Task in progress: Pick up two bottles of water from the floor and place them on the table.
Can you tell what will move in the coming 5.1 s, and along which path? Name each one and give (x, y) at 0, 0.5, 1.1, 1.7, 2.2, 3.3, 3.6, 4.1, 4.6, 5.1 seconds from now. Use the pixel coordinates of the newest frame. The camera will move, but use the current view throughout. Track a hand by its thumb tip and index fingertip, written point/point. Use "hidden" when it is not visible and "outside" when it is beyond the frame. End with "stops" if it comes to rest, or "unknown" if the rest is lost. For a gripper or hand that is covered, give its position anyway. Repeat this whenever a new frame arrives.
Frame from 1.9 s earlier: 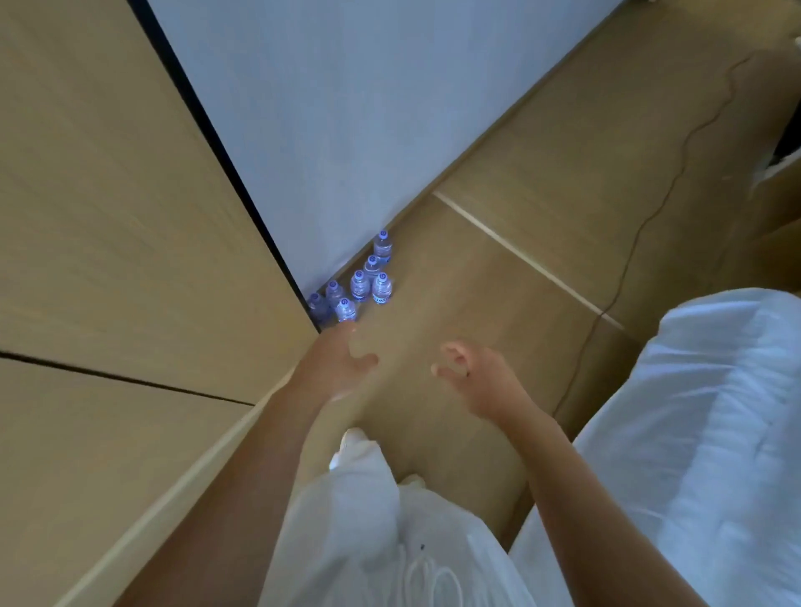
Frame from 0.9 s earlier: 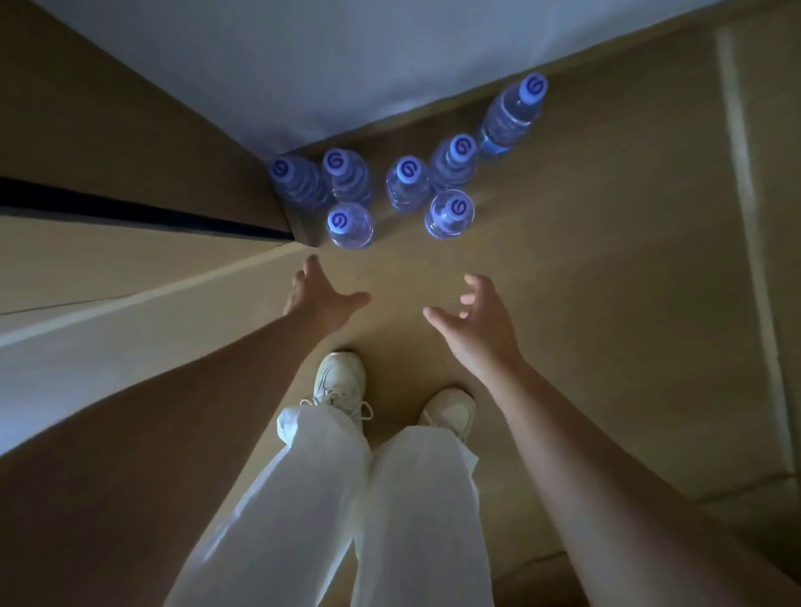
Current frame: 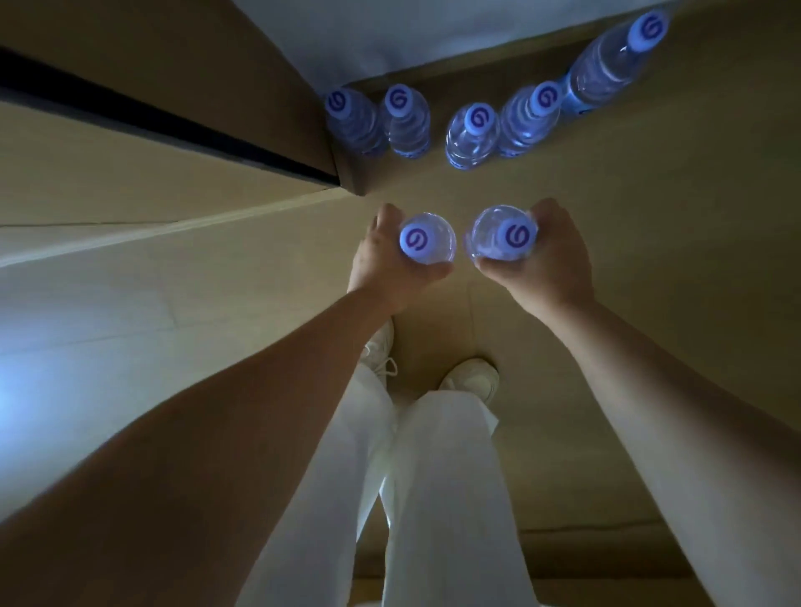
clear water bottle with purple cap: (427, 239) hidden hidden hidden hidden hidden hidden outside outside outside
clear water bottle with purple cap: (501, 237) hidden hidden hidden hidden hidden hidden outside outside outside

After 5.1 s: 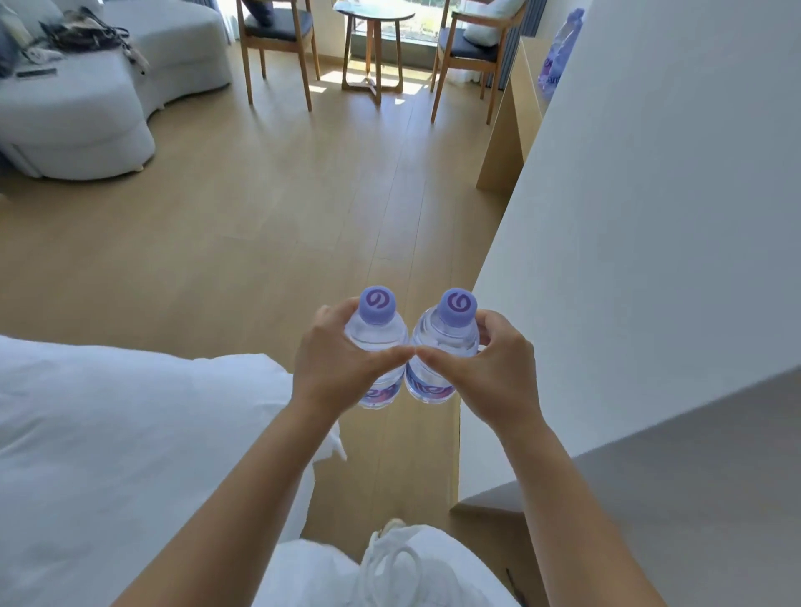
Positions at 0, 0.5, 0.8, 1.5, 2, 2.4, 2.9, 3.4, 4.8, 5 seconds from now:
clear water bottle with purple cap: (377, 347) (398, 187) (397, 106) (450, 39) (482, 19) (503, 0) (541, 3) (569, 18) hidden hidden
clear water bottle with purple cap: (443, 345) (442, 189) (434, 124) (476, 49) (501, 28) (518, 12) (553, 11) (571, 19) hidden hidden
left hand: (417, 347)/(380, 312) (422, 185)/(406, 168) (415, 106)/(404, 95) (464, 36)/(457, 33) (493, 14)/(489, 16) outside outside/(551, 3) (569, 16)/(578, 20) (482, 46)/(488, 44) (468, 48)/(472, 44)
right hand: (417, 348)/(449, 324) (426, 182)/(447, 184) (422, 121)/(441, 120) (468, 47)/(480, 47) (492, 22)/(504, 29) (512, 6)/(523, 14) (547, 6)/(556, 14) (568, 18)/(576, 17) (467, 52)/(470, 61) (448, 57)/(448, 67)

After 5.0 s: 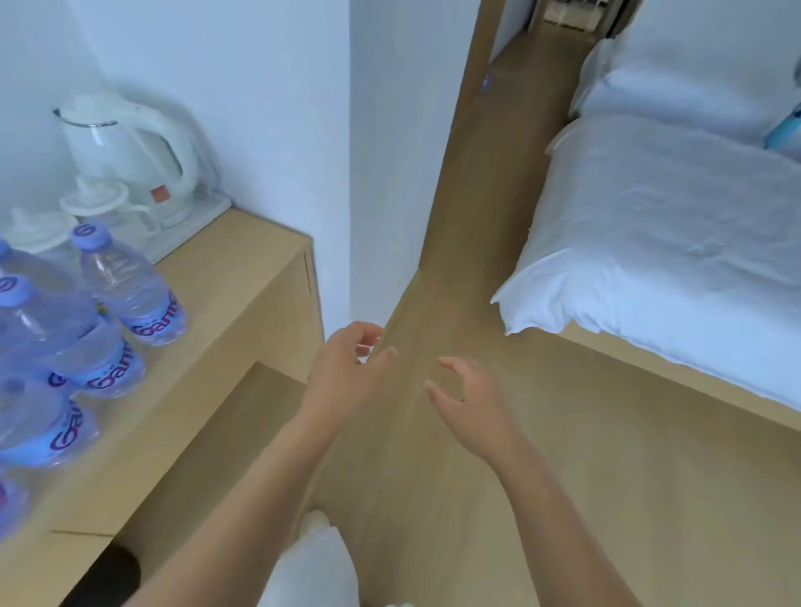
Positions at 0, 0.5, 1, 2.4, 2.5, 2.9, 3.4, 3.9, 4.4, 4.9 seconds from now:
left hand: (392, 345)/(388, 333) (460, 212)/(457, 204) (505, 173)/(500, 169) (540, 64)/(536, 66) (545, 62)/(540, 64) (556, 51)/(552, 53) (551, 37)/(547, 38) (548, 24)/(545, 25) (554, 9)/(551, 9) outside
right hand: (426, 379)/(434, 352) (483, 242)/(492, 235) (523, 192)/(529, 194) (551, 82)/(555, 87) (556, 79)/(559, 84) (573, 55)/(574, 59) (567, 41)/(569, 42) (561, 27)/(564, 29) (571, 12)/(572, 14) (557, 2)/(558, 4)

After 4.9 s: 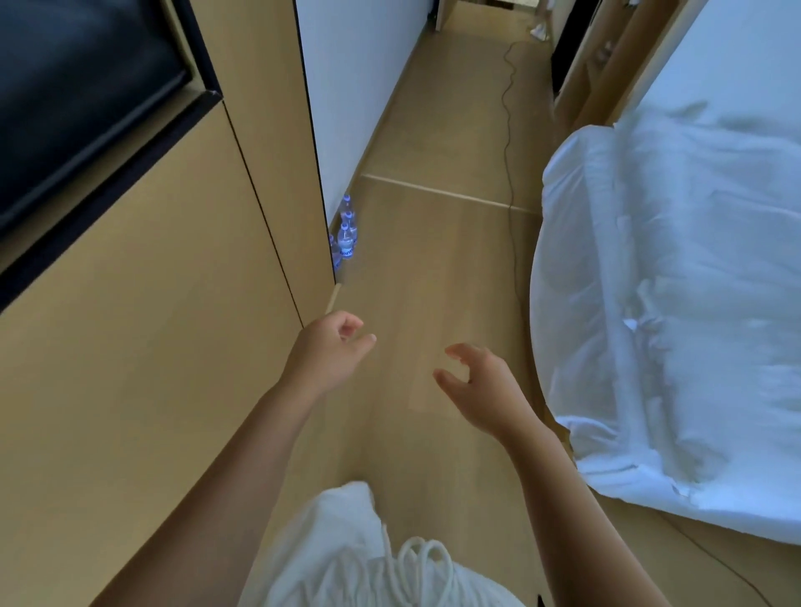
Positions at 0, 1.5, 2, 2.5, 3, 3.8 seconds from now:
clear water bottle with purple cap: hidden (346, 223) (346, 223) (346, 223) (350, 225) (389, 137)
clear water bottle with purple cap: hidden (351, 214) (351, 214) (351, 214) (353, 221) (385, 125)
left hand: (370, 331)/(362, 326) (380, 118)/(371, 123) (367, 181)/(356, 190) (357, 229)/(335, 237) (358, 231)/(345, 234) (397, 148)/(379, 159)
right hand: (434, 366)/(444, 342) (406, 103)/(404, 103) (375, 150)/(371, 151) (360, 219)/(352, 215) (356, 227)/(350, 223) (392, 137)/(374, 132)

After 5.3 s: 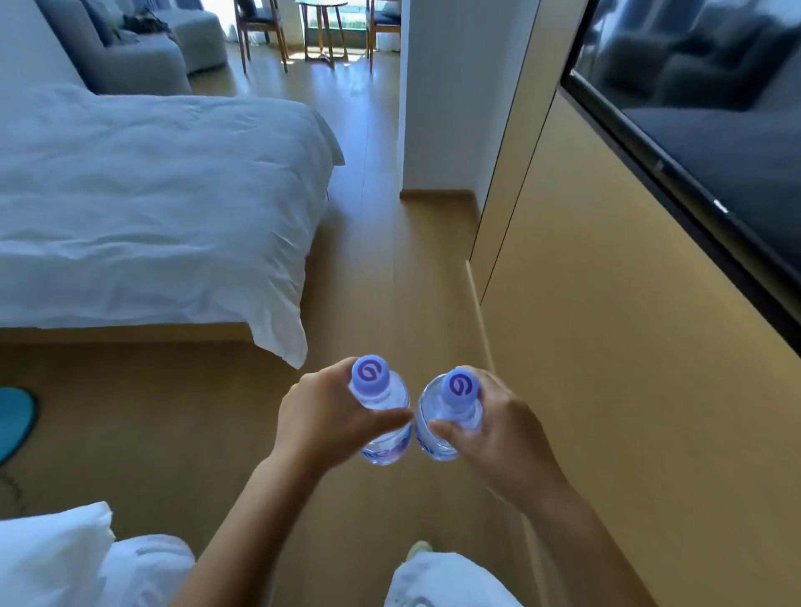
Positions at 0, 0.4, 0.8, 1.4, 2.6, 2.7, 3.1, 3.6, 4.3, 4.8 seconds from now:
clear water bottle with purple cap: (379, 409) (399, 259) (370, 152) (376, 90) (352, 19) (355, 15) outside outside outside outside
clear water bottle with purple cap: (448, 413) (452, 269) (409, 170) (406, 99) (372, 26) (374, 22) (375, 5) outside outside outside
left hand: (407, 413)/(386, 393) (418, 270)/(398, 262) (386, 165)/(373, 164) (386, 95)/(376, 101) (361, 26)/(352, 20) (363, 22)/(355, 17) (365, 3)/(357, 3) outside outside outside
right hand: (431, 421)/(444, 378) (438, 274)/(447, 249) (401, 175)/(408, 160) (399, 98)/(404, 92) (368, 24)/(374, 21) (369, 20)/(374, 19) (372, 5)/(375, 1) outside outside outside

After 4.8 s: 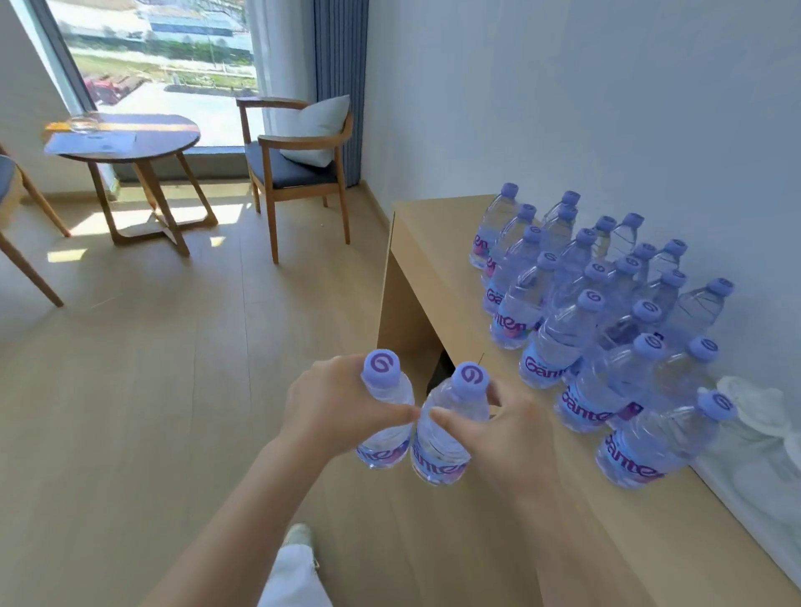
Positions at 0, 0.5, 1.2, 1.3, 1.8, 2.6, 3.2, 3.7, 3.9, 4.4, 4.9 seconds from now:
clear water bottle with purple cap: (384, 408) (369, 248) (441, 163) (452, 158) (499, 194) (523, 174) hidden hidden hidden hidden hidden
clear water bottle with purple cap: (449, 423) (412, 274) (473, 179) (482, 172) (527, 217) (550, 227) (550, 227) hidden hidden hidden hidden
left hand: (416, 410)/(396, 389) (386, 246)/(366, 240) (453, 162)/(438, 161) (464, 159)/(450, 156) (505, 196)/(501, 189) (529, 168)/(538, 167) (480, 306)/(507, 318) (453, 596)/(479, 604) outside unknown
right hand: (435, 409)/(454, 399) (402, 254)/(418, 252) (468, 162)/(479, 159) (477, 156)/(488, 150) (522, 189)/(529, 188) (525, 180)/(536, 187) (436, 336)/(454, 361) outside outside unknown

